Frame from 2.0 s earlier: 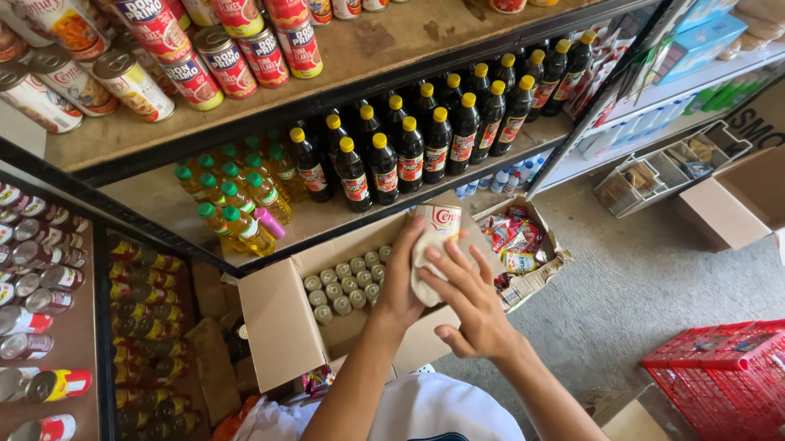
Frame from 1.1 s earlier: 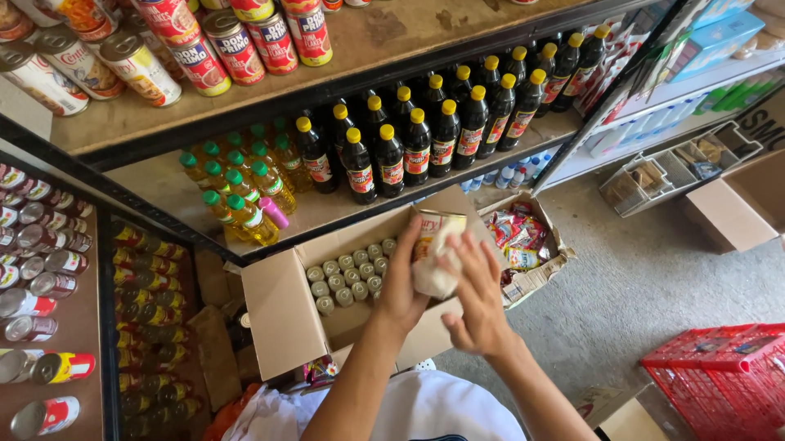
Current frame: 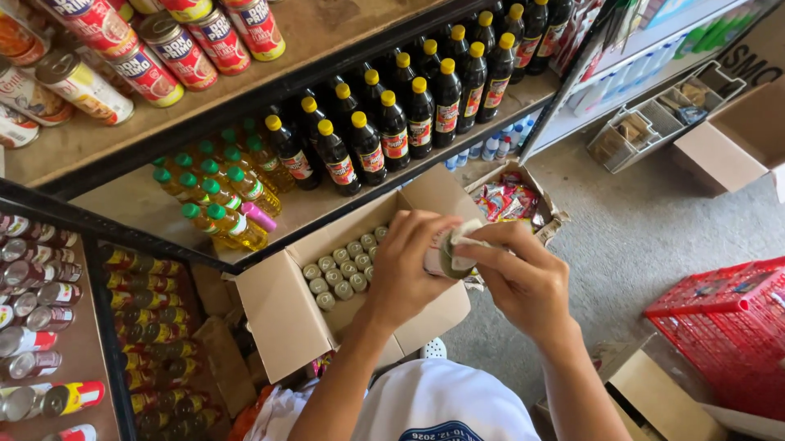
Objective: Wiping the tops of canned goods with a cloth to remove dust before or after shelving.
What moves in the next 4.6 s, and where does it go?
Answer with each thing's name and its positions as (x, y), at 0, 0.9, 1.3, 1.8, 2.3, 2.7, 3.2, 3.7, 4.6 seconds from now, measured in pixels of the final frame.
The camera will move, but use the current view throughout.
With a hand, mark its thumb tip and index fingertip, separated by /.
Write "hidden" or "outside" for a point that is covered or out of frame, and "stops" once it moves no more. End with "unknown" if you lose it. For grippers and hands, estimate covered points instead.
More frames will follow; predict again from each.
white-labelled Century tuna can: (444, 251) (447, 246) (447, 236) (442, 239) (434, 232) (435, 233) (445, 235) (435, 231) (430, 234)
small white cloth: (465, 243) (448, 243) (491, 241) (475, 268) (471, 262) (472, 238) (472, 237) (461, 237) (428, 242)
left hand: (463, 263)/(461, 220) (465, 254)/(459, 220) (469, 239)/(458, 210) (465, 238)/(452, 213) (464, 237)/(443, 206) (457, 236)/(443, 203) (464, 239)/(458, 207) (455, 239)/(446, 201) (453, 241)/(440, 208)
right hand: (473, 247)/(456, 252) (456, 239)/(442, 250) (479, 238)/(465, 240) (469, 263)/(454, 262) (463, 260)/(456, 261) (465, 235)/(455, 236) (462, 232)/(453, 234) (457, 235)/(446, 238) (433, 235)/(427, 238)

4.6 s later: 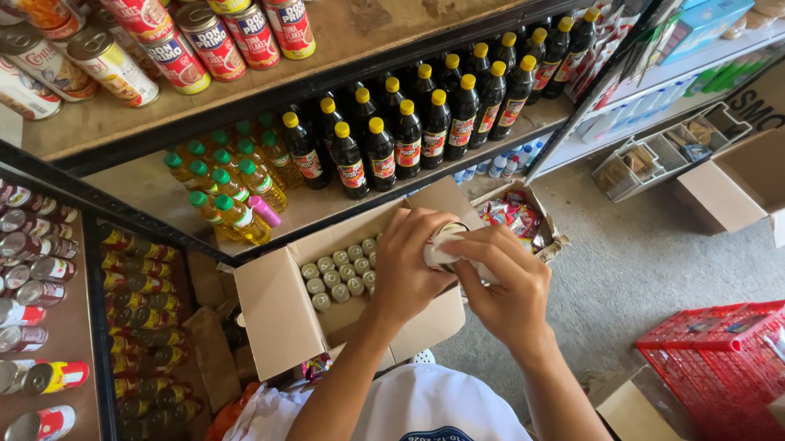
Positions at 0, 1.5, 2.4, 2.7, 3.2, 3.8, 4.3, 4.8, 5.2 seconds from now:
white-labelled Century tuna can: (443, 246) (440, 236) (436, 241) (442, 251) (443, 256) (419, 235) (406, 228) stops
small white cloth: (444, 254) (493, 257) (464, 248) (471, 269) (500, 281) (459, 230) (427, 237) (448, 220) (429, 237)
left hand: (465, 255)/(457, 221) (464, 253)/(437, 197) (423, 221)/(444, 231) (429, 230)/(446, 237) (435, 239)/(441, 236) (402, 218)/(422, 218) (389, 213)/(412, 217) (400, 220)/(421, 220) (395, 217)/(424, 221)
right hand: (450, 248)/(444, 250) (481, 251)/(477, 246) (473, 259)/(455, 249) (471, 285)/(460, 280) (490, 262)/(480, 264) (455, 242)/(446, 243) (419, 254)/(409, 259) (437, 233)/(428, 239) (420, 260)/(414, 261)

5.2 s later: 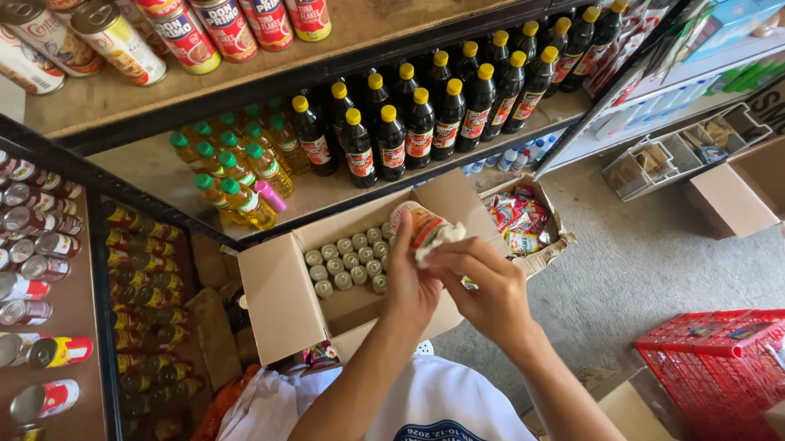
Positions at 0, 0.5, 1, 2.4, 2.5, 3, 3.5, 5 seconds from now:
white-labelled Century tuna can: (420, 228) (419, 233) (415, 229) (364, 287) stops
small white cloth: (442, 240) (459, 226) (430, 256) (373, 309) (375, 311) (369, 287) (422, 272) outside
left hand: (405, 215)/(433, 220) (407, 217)/(423, 217) (411, 218)/(418, 208) (358, 295)/(364, 272) (361, 292)/(365, 275) (352, 279)/(345, 265) (365, 251)/(366, 242) outside
right hand: (431, 262)/(425, 264) (451, 245)/(444, 246) (438, 281)/(422, 286) (375, 296)/(373, 297) (376, 302)/(376, 306) (369, 282)/(370, 278) (426, 266)/(425, 257) outside

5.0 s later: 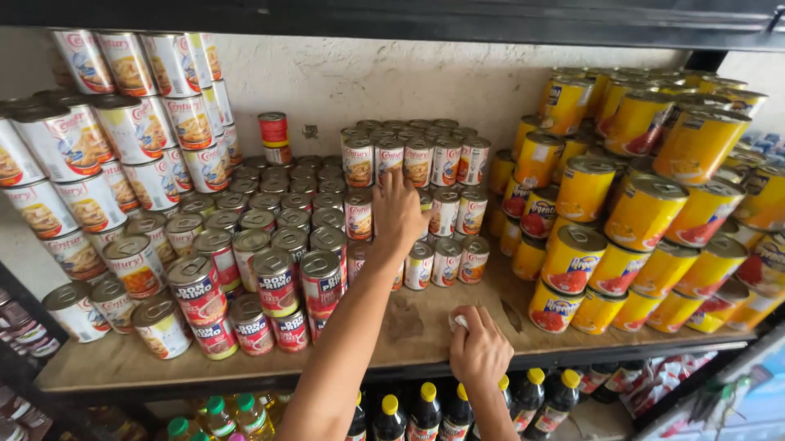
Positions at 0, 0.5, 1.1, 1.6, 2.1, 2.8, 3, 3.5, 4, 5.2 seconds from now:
small white cloth: (459, 322) (493, 352) outside outside outside outside outside outside outside outside
white-labelled Century tuna can: (418, 211) (439, 333) outside outside outside outside outside outside outside outside
left hand: (438, 216)/(407, 186) (450, 337)/(417, 288) outside outside outside outside outside outside outside outside
right hand: (460, 326)/(456, 319) (490, 355)/(481, 343) outside outside outside outside outside outside outside outside

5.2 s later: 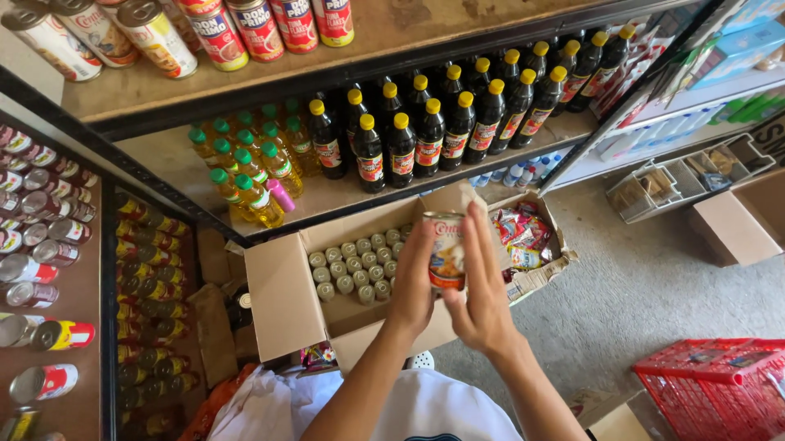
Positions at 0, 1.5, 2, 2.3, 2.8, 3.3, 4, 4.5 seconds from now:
small white cloth: (471, 200) (447, 241) (447, 256) (477, 213) (470, 235) (449, 263) (488, 215) (484, 229)
white-labelled Century tuna can: (445, 250) (433, 244) (433, 234) (449, 252) (440, 246) (433, 244) (459, 259) (458, 260)
left hand: (434, 228)/(452, 217) (428, 226)/(433, 209) (436, 220)/(430, 213) (454, 232)/(459, 217) (438, 232)/(442, 225) (414, 227)/(426, 226) (463, 243)/(468, 237) (457, 236)/(474, 229)
right hand: (450, 295)/(464, 221) (427, 327)/(441, 256) (418, 330)/(439, 259) (447, 307)/(465, 237) (444, 328)/(459, 257) (427, 339)/(436, 272) (478, 297)/(488, 225) (476, 301)/(493, 228)

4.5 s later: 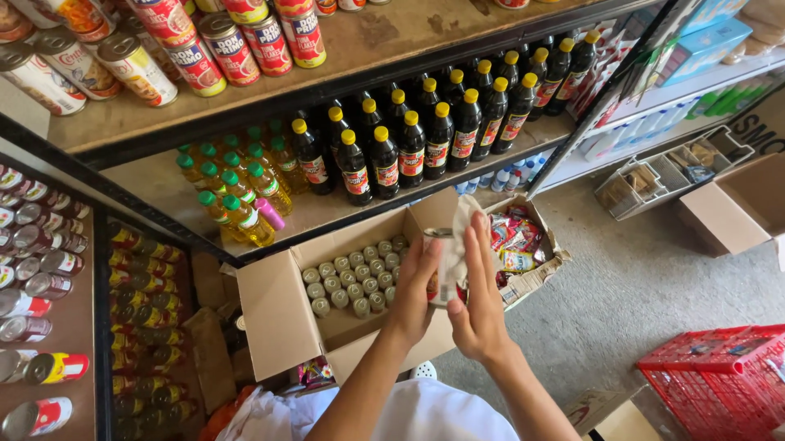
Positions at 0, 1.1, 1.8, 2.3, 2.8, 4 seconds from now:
small white cloth: (460, 233) (448, 250) (444, 212) (434, 224) (446, 223) (441, 240)
white-labelled Century tuna can: (440, 265) (427, 243) (427, 261) (423, 270) (433, 274) (434, 251)
left hand: (437, 241)/(454, 234) (409, 227)/(420, 213) (417, 240)/(429, 240) (412, 245)/(435, 242) (427, 250)/(440, 243) (426, 234)/(431, 237)
right hand: (456, 302)/(469, 231) (421, 329)/(429, 258) (436, 298)/(445, 228) (431, 299)/(439, 229) (444, 301)/(448, 227) (437, 313)/(446, 248)

